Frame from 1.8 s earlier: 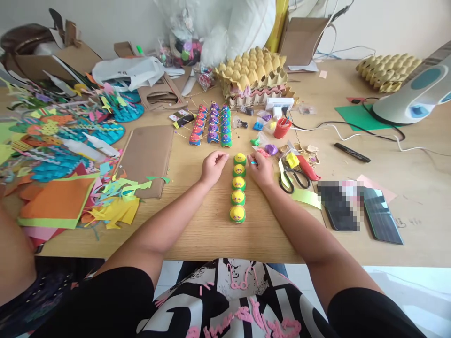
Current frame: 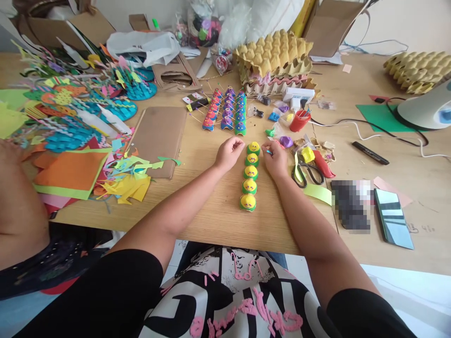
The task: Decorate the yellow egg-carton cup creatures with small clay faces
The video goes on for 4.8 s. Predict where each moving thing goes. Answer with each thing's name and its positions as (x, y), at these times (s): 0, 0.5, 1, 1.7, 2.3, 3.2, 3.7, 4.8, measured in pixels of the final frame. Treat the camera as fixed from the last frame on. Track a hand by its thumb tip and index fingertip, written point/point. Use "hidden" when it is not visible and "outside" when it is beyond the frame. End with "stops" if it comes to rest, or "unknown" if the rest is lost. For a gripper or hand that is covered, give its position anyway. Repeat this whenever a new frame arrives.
left hand: (243, 144)/(243, 146) (245, 140)/(243, 139) (248, 144)/(247, 143) (249, 149)/(251, 143) (248, 147)/(248, 138) (249, 148)/(252, 142) (245, 145)/(247, 139) (245, 149)/(252, 137)
right hand: (263, 149)/(262, 149) (263, 147)/(264, 149) (260, 145)/(262, 148) (263, 142)/(263, 147) (263, 142)/(263, 147) (260, 144)/(262, 148) (259, 144)/(261, 148) (252, 147)/(260, 151)

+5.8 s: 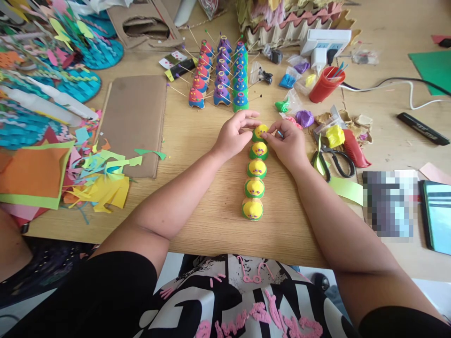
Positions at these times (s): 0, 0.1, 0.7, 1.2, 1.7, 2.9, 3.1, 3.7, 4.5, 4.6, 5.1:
thin blue sculpting tool: (280, 134) (280, 134) (289, 128) (294, 130) (295, 133) (291, 133) stops
right hand: (256, 130)/(269, 135) (257, 130)/(269, 135) (281, 119)/(276, 127) (282, 117)/(282, 134) (273, 126)/(284, 139) (269, 123)/(276, 138) (269, 123)/(276, 138) (272, 121)/(277, 137) (268, 123)/(275, 137) stops

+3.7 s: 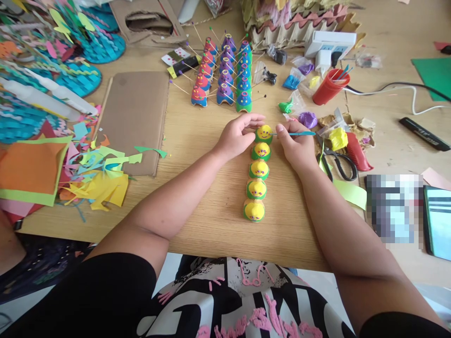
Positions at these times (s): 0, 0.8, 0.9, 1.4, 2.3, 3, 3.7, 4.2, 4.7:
thin blue sculpting tool: (297, 133) (294, 134) (295, 134) (295, 134) (294, 134) (305, 131) (313, 117) (294, 123) (288, 126)
left hand: (254, 137)/(264, 120) (254, 138)/(264, 121) (254, 137)/(264, 121) (253, 136)/(264, 120) (252, 138)/(264, 120) (251, 139)/(264, 120) (256, 138)/(266, 118) (261, 142)/(269, 124) (263, 141)/(268, 125)
right hand: (276, 122)/(280, 138) (272, 123)/(278, 138) (272, 124)/(279, 138) (273, 127)/(281, 138) (273, 126)/(280, 139) (284, 120)/(284, 133) (292, 114)/(286, 121) (275, 126)/(275, 128) (268, 129)/(271, 132)

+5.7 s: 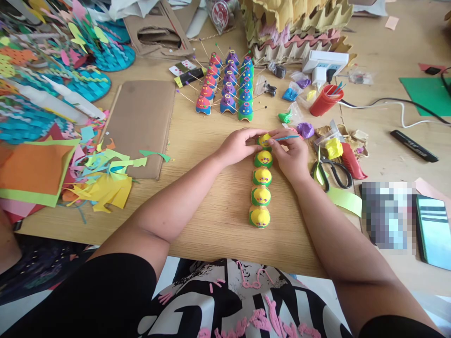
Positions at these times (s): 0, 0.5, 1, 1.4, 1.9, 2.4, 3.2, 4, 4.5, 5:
yellow and green egg-carton creature strip: (263, 177) (262, 177) (262, 177) (262, 176) (262, 176) (262, 176) (262, 172) (263, 171) (261, 165) (260, 165)
thin blue sculpting tool: (284, 138) (284, 138) (284, 138) (284, 139) (283, 139) (283, 139) (301, 131) (296, 133) (294, 131) (291, 134)
left hand: (263, 149)/(268, 133) (261, 149)/(268, 133) (262, 149)/(268, 133) (263, 149)/(268, 132) (262, 149)/(268, 133) (263, 149)/(268, 133) (261, 144)/(264, 129) (257, 130)/(260, 128) (255, 129)/(258, 126) (260, 134)/(262, 130)
right hand: (268, 140)/(268, 143) (269, 139)/(268, 142) (269, 140)/(269, 143) (269, 138)/(268, 142) (268, 140)/(268, 143) (268, 140)/(268, 143) (286, 130)/(285, 131) (282, 133)/(282, 135) (281, 133)/(279, 136) (277, 136)/(277, 139)

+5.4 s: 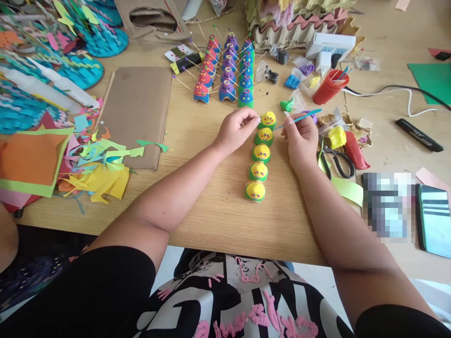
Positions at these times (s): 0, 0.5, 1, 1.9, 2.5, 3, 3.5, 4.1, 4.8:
thin blue sculpting tool: (303, 116) (303, 114) (298, 118) (276, 138) stops
small bag of red clay: hidden hidden hidden (297, 122) (292, 124) (297, 120) (308, 111) (300, 83) (279, 91)
left hand: (261, 118)/(259, 122) (258, 113)/(264, 106) (257, 111)/(261, 106) (255, 108)/(259, 107) (254, 110)/(259, 107) (255, 109)/(259, 108) (255, 108)/(259, 108) (256, 110)/(261, 111) (254, 107)/(260, 109)
right hand: (289, 118)/(283, 121) (287, 118)/(281, 116) (283, 119)/(281, 121) (298, 125)/(291, 115) (289, 129)/(289, 119) (292, 119)/(290, 118) (305, 116)/(307, 106) (297, 87)/(295, 86) (302, 60)/(305, 63)

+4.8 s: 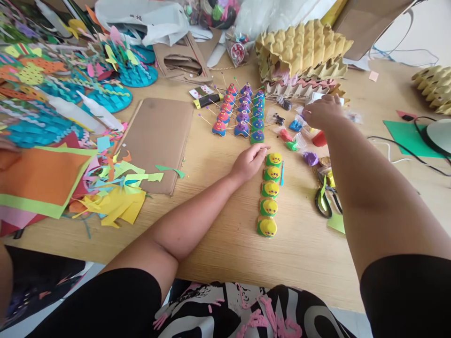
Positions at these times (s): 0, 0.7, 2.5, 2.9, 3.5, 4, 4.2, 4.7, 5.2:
small clear bag of black clay: (278, 119) (278, 119) (308, 89) (303, 145) (284, 154) (286, 156) stops
left hand: (266, 148)/(270, 148) (266, 148)/(270, 149) (266, 149)/(271, 149) (268, 152)/(270, 146) (271, 153)/(270, 148) (274, 161)/(274, 156) (278, 168)/(277, 157) (276, 161)/(274, 160) (281, 165)/(279, 158)
right hand: (303, 111)/(306, 113) (295, 108)/(306, 116) (306, 101)/(311, 94) (294, 153)/(300, 152) (280, 159)/(281, 160) (283, 158)/(283, 162) (287, 157)/(284, 164) (295, 155)/(291, 162) (296, 154)/(289, 162)

